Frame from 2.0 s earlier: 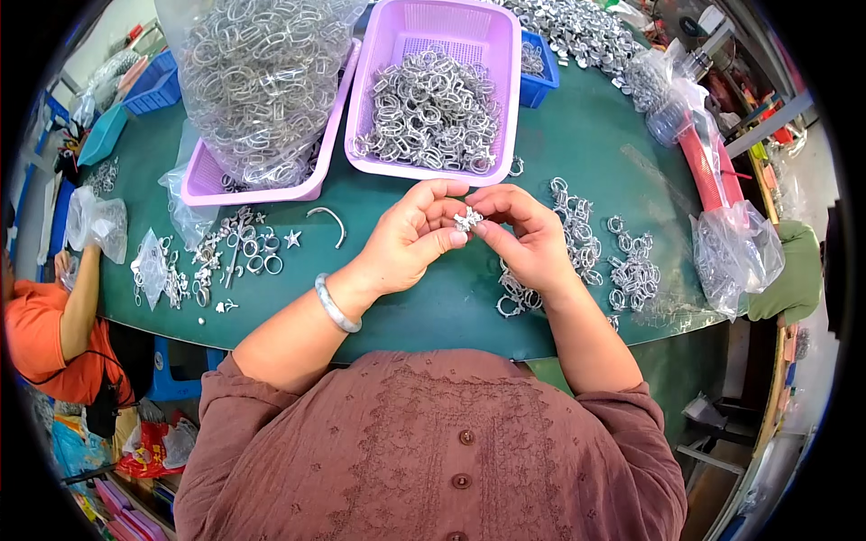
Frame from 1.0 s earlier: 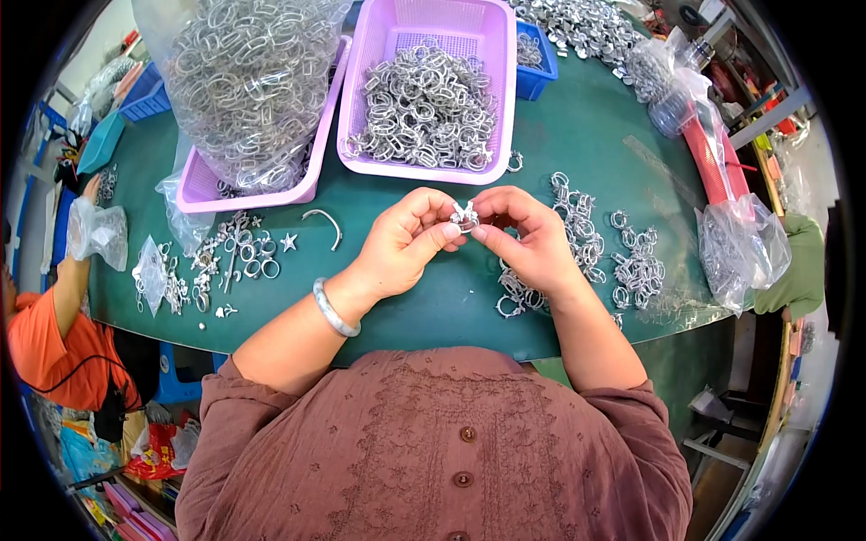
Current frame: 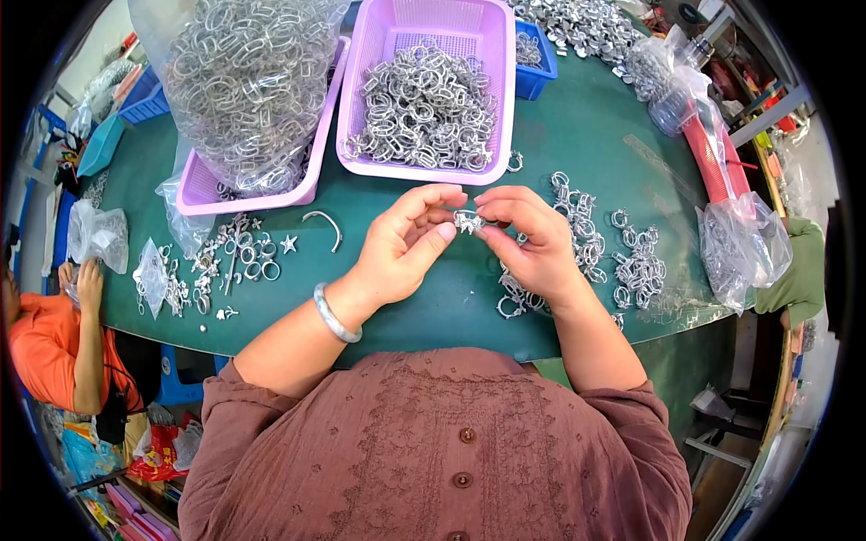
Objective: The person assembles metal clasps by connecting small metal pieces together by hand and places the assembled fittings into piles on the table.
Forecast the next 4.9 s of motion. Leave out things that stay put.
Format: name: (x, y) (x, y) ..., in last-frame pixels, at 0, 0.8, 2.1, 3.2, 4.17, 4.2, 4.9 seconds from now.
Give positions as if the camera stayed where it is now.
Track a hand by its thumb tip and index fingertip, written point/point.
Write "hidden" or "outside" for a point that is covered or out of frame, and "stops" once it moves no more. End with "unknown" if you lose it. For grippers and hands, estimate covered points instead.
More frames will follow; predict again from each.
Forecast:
silver ring clasp with stars: (467, 222) (467, 220) (461, 213) (452, 206) (431, 177) (427, 172) hidden
left hand: (454, 232)/(462, 203) (458, 243)/(452, 180) (451, 226)/(450, 180) (435, 210)/(466, 201) (414, 177)/(445, 186) (408, 172)/(440, 183) (405, 111)/(401, 103)
right hand: (483, 234)/(486, 215) (482, 234)/(490, 192) (487, 231)/(491, 191) (491, 228)/(486, 198) (549, 145)/(545, 132) (547, 139)/(542, 126) (482, 102)/(469, 100)

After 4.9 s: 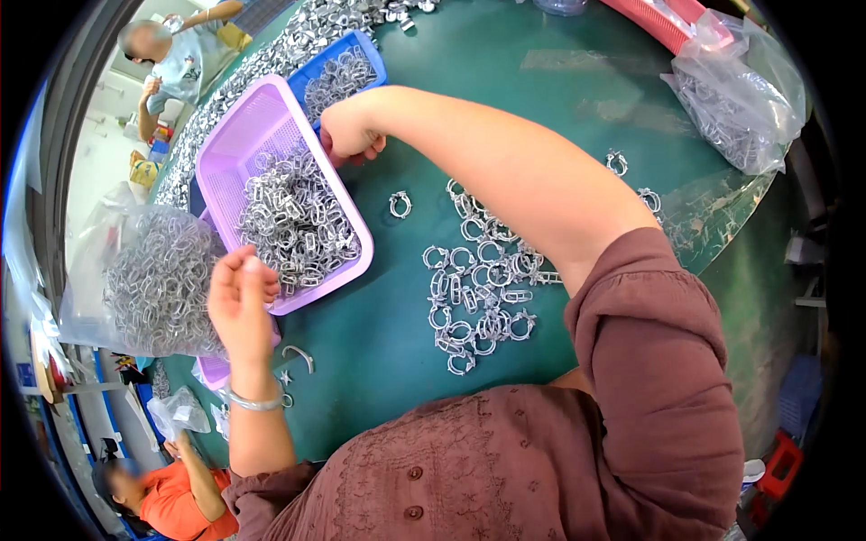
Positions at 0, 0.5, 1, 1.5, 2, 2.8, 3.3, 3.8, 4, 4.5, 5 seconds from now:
silver ring clasp with stars: (399, 204) (399, 204) (379, 164) (353, 111) (350, 243) (312, 336) (330, 334) (338, 331) (338, 329) (337, 331) (347, 333)
purple plastic basket of loose metal rings: (281, 196) (278, 195) (262, 187) (264, 182) (286, 209) (280, 221) stops
left hand: (261, 262)/(261, 250) (316, 289)/(324, 271) (263, 253)/(259, 245) (264, 256)/(265, 245) (348, 293)/(350, 283) (332, 343)/(313, 329) (342, 338)/(327, 326) (350, 336)/(334, 318) (350, 335)/(335, 319) (347, 333)/(332, 315) (363, 339)/(347, 316)
right hand: (343, 163)/(337, 165) (355, 184)/(353, 176) (409, 204)/(398, 185) (360, 124)/(339, 113) (372, 255)/(328, 212) (339, 336)/(325, 316) (355, 322)/(340, 311) (361, 325)/(349, 314) (363, 324)/(351, 313) (362, 324)/(349, 317) (374, 329)/(361, 321)

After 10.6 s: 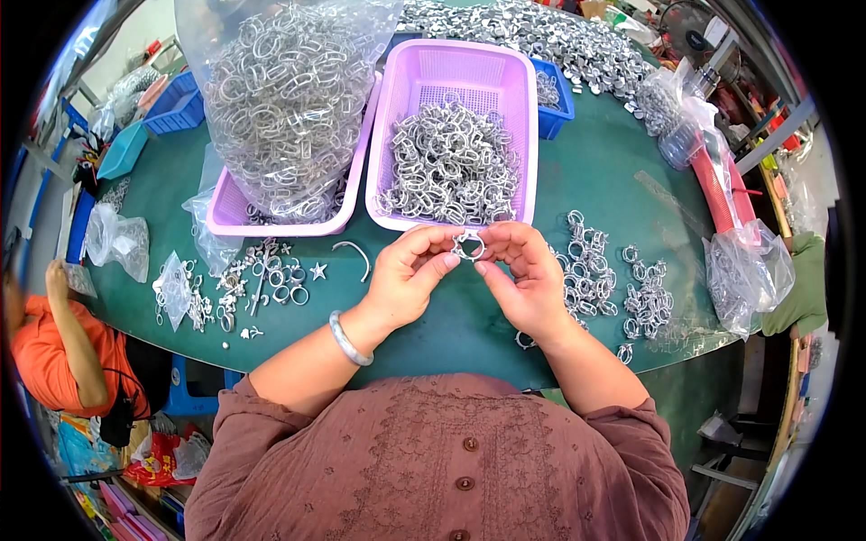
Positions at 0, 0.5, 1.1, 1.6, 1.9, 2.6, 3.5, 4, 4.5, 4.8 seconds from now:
silver ring clasp with stars: (468, 246) (469, 245) (469, 253) (469, 249) (470, 250) (455, 247) (440, 180) (460, 106) hidden hidden
left hand: (455, 260)/(461, 232) (454, 259)/(461, 231) (450, 253)/(458, 251) (457, 261)/(462, 237) (455, 263)/(463, 234) (443, 247)/(466, 231) (440, 178)/(444, 172) (454, 114)/(451, 94) (439, 122)/(442, 100) (469, 236)/(478, 215)
right hand: (481, 267)/(490, 234) (485, 261)/(489, 231) (485, 263)/(487, 236) (482, 267)/(488, 229) (484, 269)/(492, 227) (490, 261)/(489, 226) (479, 272)/(480, 251) (529, 336)/(518, 302) (545, 327)/(531, 305) (547, 325)/(537, 304)

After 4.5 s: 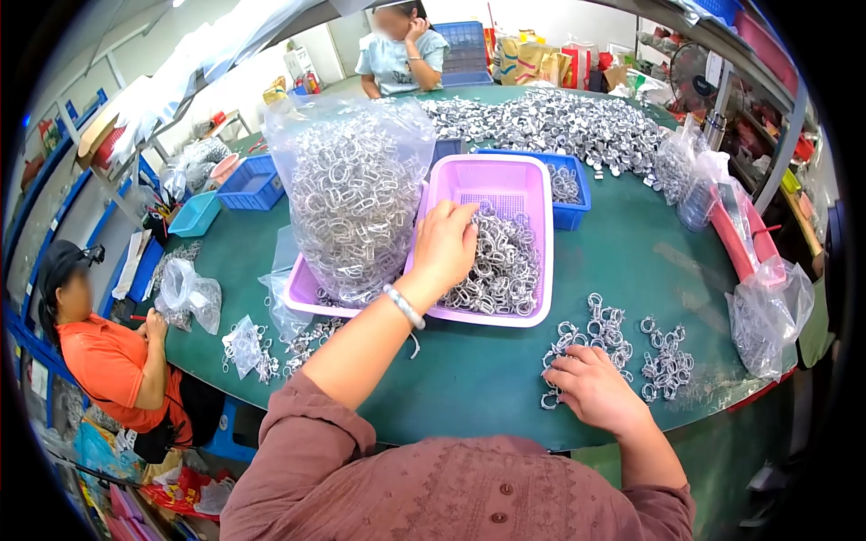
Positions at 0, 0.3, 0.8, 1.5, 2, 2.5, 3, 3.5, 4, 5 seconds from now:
silver ring clasp with stars: (549, 400) (549, 400) (549, 400) (537, 389) (489, 333) (492, 335) (492, 341) stops
left hand: (474, 228)/(475, 209) (497, 321)/(503, 303) (502, 364)/(508, 350) (508, 373)/(514, 356) (485, 336)/(490, 324) (482, 335)/(493, 323) (485, 340)/(495, 333) stops
right hand: (565, 396)/(552, 377) (567, 393)/(557, 376) (569, 395)/(557, 386) (551, 396)/(551, 380) (504, 344)/(504, 325) (499, 352)/(508, 333) (550, 537)/outside outside (513, 524)/(520, 526) (472, 424)/(465, 417)

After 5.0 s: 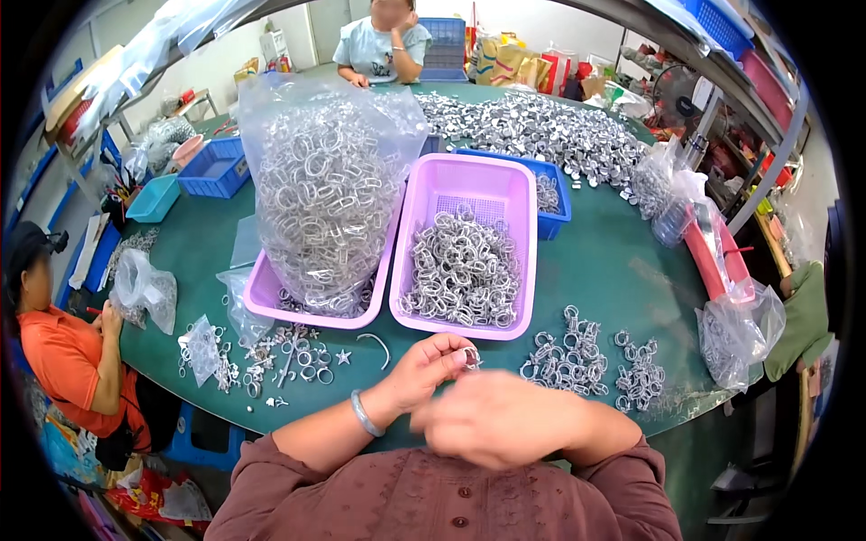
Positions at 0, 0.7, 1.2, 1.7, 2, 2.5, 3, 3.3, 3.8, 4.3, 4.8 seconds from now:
silver ring clasp with stars: (471, 358) (457, 369) (458, 364) (470, 361) (467, 366) (464, 373) (463, 368) (464, 367) (463, 366) (461, 366) (458, 360)
left hand: (463, 355)/(474, 352) (447, 345)/(469, 344) (449, 351)/(472, 355) (464, 360)/(476, 366) (460, 362)/(473, 371) (453, 366)/(472, 381) (449, 358)/(472, 378) (448, 352)/(473, 374) (447, 349)/(467, 374) (449, 351)/(470, 372) (443, 345)/(461, 372)
right hand: (458, 448)/(452, 441) (465, 375)/(444, 345) (464, 374)/(446, 336) (471, 440)/(433, 409) (486, 380)/(470, 348) (482, 372)/(485, 362) (482, 370)/(484, 362) (482, 371)/(485, 358) stops

